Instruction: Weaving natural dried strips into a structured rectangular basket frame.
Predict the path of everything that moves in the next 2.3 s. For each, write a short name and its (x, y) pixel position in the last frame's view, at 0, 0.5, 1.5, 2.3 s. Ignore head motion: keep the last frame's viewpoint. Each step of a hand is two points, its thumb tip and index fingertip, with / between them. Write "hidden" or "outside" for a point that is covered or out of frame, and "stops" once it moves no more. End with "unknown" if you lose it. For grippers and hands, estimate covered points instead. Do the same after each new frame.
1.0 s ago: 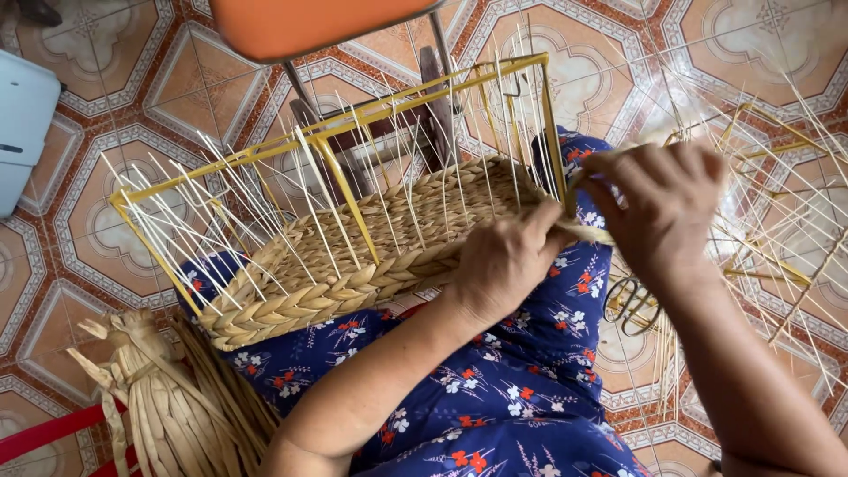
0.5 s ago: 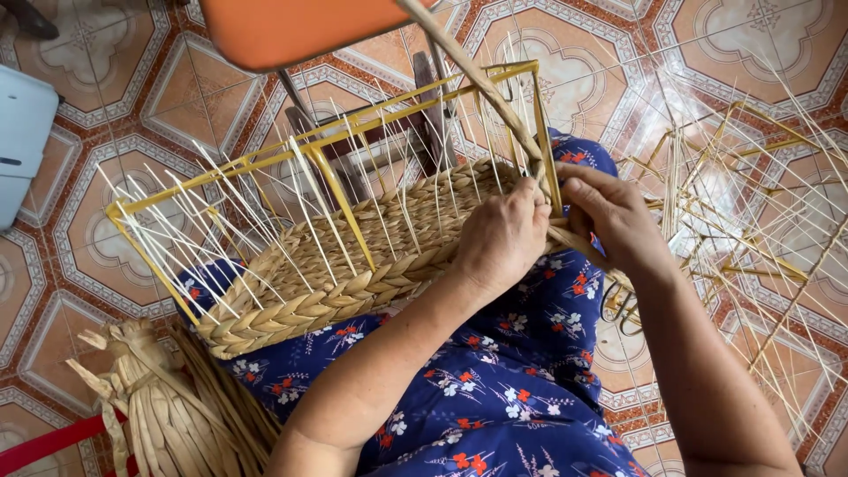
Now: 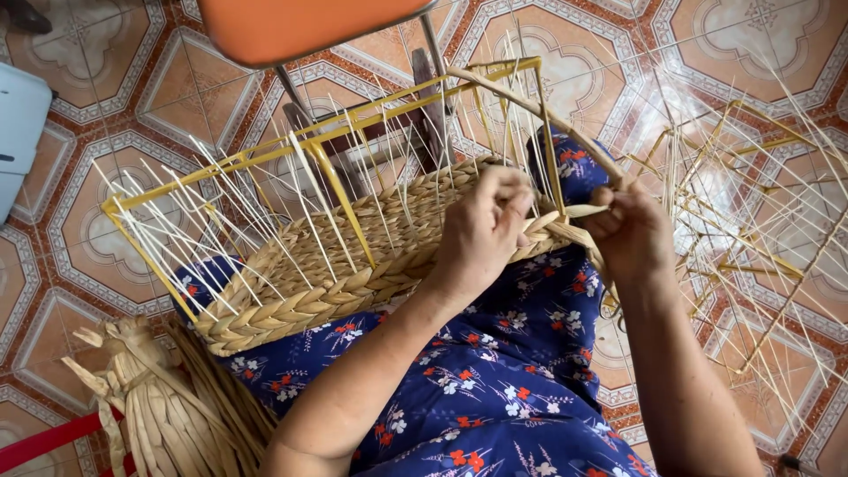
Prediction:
rectangular woven basket with yellow wire frame: (360, 232) (359, 233) (361, 234) (238, 202)
dried weaving strip: (572, 133) (631, 132) (679, 169) hidden
left hand: (524, 191)/(523, 188) (543, 219)/(551, 198) (575, 198)/(558, 182) (50, 85)/(77, 115)
right hand: (618, 191)/(619, 191) (661, 166)/(651, 155) (563, 177)/(562, 170) (562, 151)/(536, 122)

